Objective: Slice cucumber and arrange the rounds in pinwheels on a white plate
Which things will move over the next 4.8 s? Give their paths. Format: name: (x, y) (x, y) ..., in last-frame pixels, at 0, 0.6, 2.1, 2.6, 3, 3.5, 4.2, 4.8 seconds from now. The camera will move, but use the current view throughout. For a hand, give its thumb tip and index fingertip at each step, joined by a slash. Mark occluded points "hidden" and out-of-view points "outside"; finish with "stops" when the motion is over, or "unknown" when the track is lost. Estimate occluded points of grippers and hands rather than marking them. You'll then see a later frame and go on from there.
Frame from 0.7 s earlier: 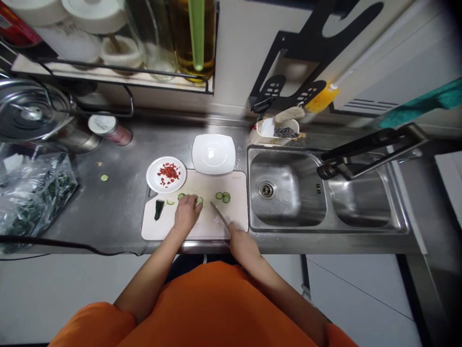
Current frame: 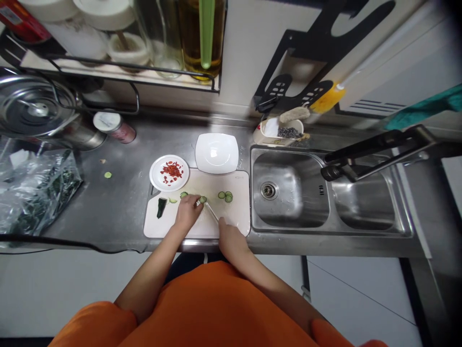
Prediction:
kitchen knife with black handle: (217, 219) (216, 219) (227, 230) (227, 231) (227, 229) (226, 222) (217, 219) (216, 219)
cucumber slice: (203, 200) (203, 200) (197, 196) (184, 196) stops
cucumber slice: (222, 195) (222, 195) (222, 195) (222, 196) (218, 196) (203, 200) stops
left hand: (201, 202)/(202, 198) (200, 202)/(202, 198) (196, 197)/(199, 193) (220, 195)/(223, 194) (215, 197)/(216, 197) (199, 199)/(202, 196) (200, 203)/(201, 197) (200, 203)/(201, 197)
right hand: (227, 231)/(221, 226) (226, 232)/(219, 225) (242, 247)/(232, 238) (241, 246)/(232, 240) (241, 246)/(232, 238) (238, 237)/(230, 228) (227, 231)/(221, 225) (225, 231)/(219, 225)

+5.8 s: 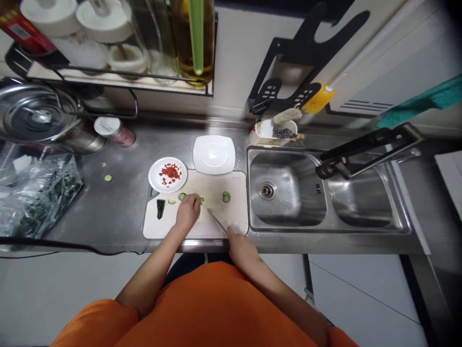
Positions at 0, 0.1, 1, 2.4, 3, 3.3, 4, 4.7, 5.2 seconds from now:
kitchen knife with black handle: (224, 229) (224, 229) (224, 230) (225, 228) (224, 219) (224, 219) (217, 219) (217, 219) (224, 227)
cucumber slice: (201, 200) (198, 198) (182, 196) (182, 196) (182, 196) (182, 196) (182, 196) (182, 196) hidden
cucumber slice: (226, 199) (226, 199) (226, 199) (210, 197) (201, 198) (202, 199) (202, 200) (203, 200) (193, 197)
left hand: (197, 200)/(200, 201) (193, 200)/(195, 199) (217, 199)/(220, 195) (210, 197)/(212, 198) (200, 199)/(199, 195) (200, 202)/(201, 197) (200, 202)/(202, 197) (200, 202)/(202, 198) (192, 198)/(190, 198)
right hand: (238, 244)/(228, 235) (239, 244)/(229, 234) (238, 242)/(228, 234) (238, 242)/(229, 233) (237, 234)/(229, 225) (236, 233)/(228, 224) (227, 230)/(221, 223) (228, 234)/(221, 225) (238, 242)/(229, 234)

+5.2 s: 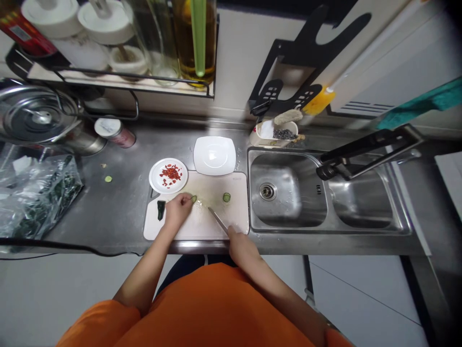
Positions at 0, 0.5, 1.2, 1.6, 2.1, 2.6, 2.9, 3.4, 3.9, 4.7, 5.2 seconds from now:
kitchen knife with black handle: (225, 228) (225, 229) (224, 229) (224, 229) (226, 229) (225, 224) (220, 222) (218, 220) (217, 219) (226, 229) (227, 229)
cucumber slice: (193, 199) (183, 197) (183, 198) (183, 198) (183, 198) (183, 198) (183, 198) (183, 198) (183, 198) (183, 198) hidden
cucumber slice: (227, 197) (227, 197) (227, 197) (227, 197) (205, 202) (204, 200) (204, 201) (204, 201) (204, 200) (206, 203) (183, 198)
left hand: (193, 199)/(191, 199) (181, 198)/(182, 196) (227, 197)/(226, 197) (224, 198)/(225, 199) (202, 199)/(208, 201) (202, 205)/(202, 200) (202, 204)/(202, 200) (202, 203)/(203, 198) (202, 203)/(203, 198) (203, 203)/(203, 204) (179, 198)/(179, 199)
right hand: (239, 244)/(230, 235) (239, 244)/(230, 235) (238, 243)/(229, 234) (238, 244)/(229, 232) (237, 242)/(230, 235) (238, 239)/(230, 230) (230, 233)/(224, 225) (228, 232)/(221, 225) (226, 232)/(220, 225) (240, 245)/(231, 237) (241, 244)/(232, 236)

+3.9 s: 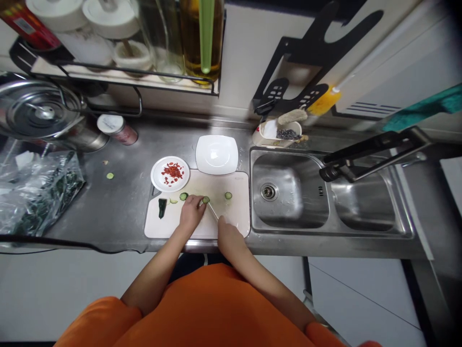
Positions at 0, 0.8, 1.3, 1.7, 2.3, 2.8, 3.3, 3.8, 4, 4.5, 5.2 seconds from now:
kitchen knife with black handle: (218, 219) (227, 229) (228, 229) (228, 230) (229, 231) (229, 230) (227, 223) (219, 222) (219, 222) (218, 221) (223, 230)
cucumber slice: (206, 200) (207, 202) (184, 197) stops
cucumber slice: (228, 195) (228, 195) (228, 195) (228, 195) (229, 197) (211, 200) (205, 202) stops
left hand: (203, 202)/(205, 197) (205, 202)/(205, 204) (181, 196)/(180, 198) (207, 196)/(209, 190) (229, 196)/(228, 196) (210, 197)/(212, 198) (202, 203)/(204, 198) (203, 204)/(204, 199) stops
right hand: (228, 232)/(221, 224) (241, 245)/(232, 237) (242, 244)/(233, 236) (242, 245)/(232, 236) (242, 246)/(232, 234) (242, 245)/(232, 236) (239, 237)/(231, 229) (229, 235)/(223, 224) (228, 235)/(222, 224) (227, 234)/(221, 225) (235, 244)/(227, 236)

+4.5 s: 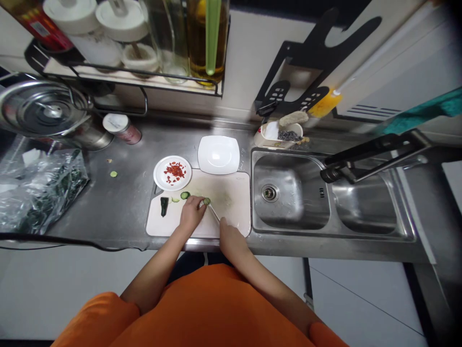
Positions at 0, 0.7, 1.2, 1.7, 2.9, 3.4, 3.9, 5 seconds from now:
kitchen knife with black handle: (219, 220) (225, 229) (227, 231) (226, 232) (245, 206) stops
square white plate: (219, 154) (219, 154) (219, 154) (219, 154) (219, 154) (219, 154) (218, 155) (215, 192)
cucumber slice: (206, 201) (207, 201) (193, 197) (186, 195) stops
left hand: (205, 203)/(205, 199) (205, 202)/(205, 201) (192, 197)/(190, 198) (180, 196)/(183, 195) (179, 198)/(183, 195) (206, 180)/(200, 173) (208, 171)/(204, 169) (200, 210)/(195, 208)
right hand: (228, 233)/(222, 224) (236, 243)/(228, 235) (237, 244)/(229, 235) (237, 243)/(229, 235) (247, 226)/(247, 209) (242, 193)/(242, 189) (239, 166)/(238, 161) (236, 205)/(236, 200)

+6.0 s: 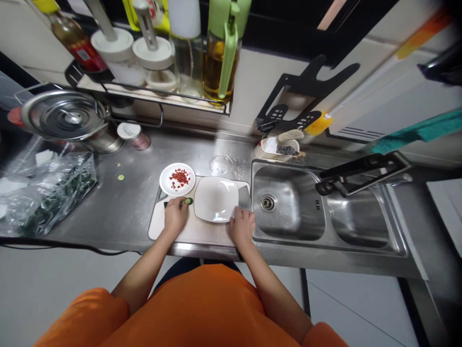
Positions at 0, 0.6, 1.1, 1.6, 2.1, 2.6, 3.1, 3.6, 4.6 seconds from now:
cucumber slice: (188, 200) (205, 210) (218, 209) (219, 204) (220, 185) stops
left hand: (186, 203)/(186, 200) (205, 208)/(202, 209) (214, 201)/(212, 207) (220, 201)/(217, 200) (217, 183)/(218, 181) (216, 179)/(217, 179) (213, 187)/(217, 183) (215, 190)/(220, 183) (216, 190)/(221, 183)
right hand: (234, 219)/(236, 209) (217, 211)/(214, 206) (223, 206)/(220, 208) (224, 204)/(220, 205) (224, 188)/(223, 185) (223, 185)/(222, 182) (222, 194)/(220, 188) (220, 197)/(218, 188) (220, 197)/(218, 188)

